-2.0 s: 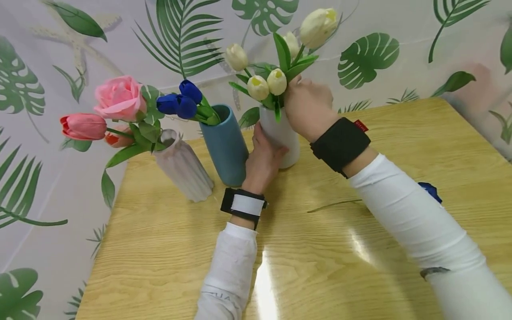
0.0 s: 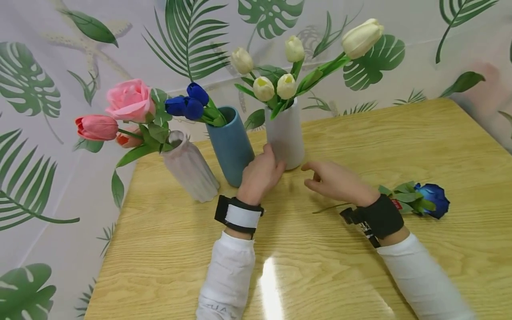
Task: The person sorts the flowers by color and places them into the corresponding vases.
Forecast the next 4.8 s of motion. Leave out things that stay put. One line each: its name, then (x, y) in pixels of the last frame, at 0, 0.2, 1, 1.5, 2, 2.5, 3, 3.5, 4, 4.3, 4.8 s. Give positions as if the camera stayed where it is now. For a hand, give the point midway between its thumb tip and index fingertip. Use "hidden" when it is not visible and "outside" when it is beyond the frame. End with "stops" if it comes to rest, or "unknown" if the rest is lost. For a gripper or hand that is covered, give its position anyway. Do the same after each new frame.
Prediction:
blue rose with leafy stem: (405, 199) (405, 199) (386, 176) (354, 162) (345, 166) (350, 160) (362, 153) (361, 150) (367, 151) (377, 150) (379, 160)
left hand: (283, 154) (284, 158) (266, 165) (263, 173) (252, 177) (245, 174) (236, 157) (234, 150) stops
right hand: (307, 175) (321, 194) (325, 176) (323, 165) (315, 168) (312, 169) (308, 168) (306, 167) (305, 166) (302, 166) (299, 165)

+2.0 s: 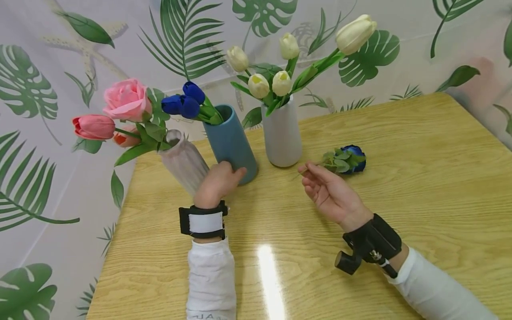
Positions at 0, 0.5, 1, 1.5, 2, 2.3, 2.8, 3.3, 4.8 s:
blue rose with leafy stem: (340, 161) (342, 155) (340, 146) (330, 130) (330, 123) (333, 113) hidden (300, 122) hidden
left hand: (250, 174) (243, 171) (234, 155) (232, 148) stops
right hand: (312, 164) (308, 165) (304, 165) (302, 163) (301, 162) (298, 162) (295, 162) (295, 161) (261, 133)

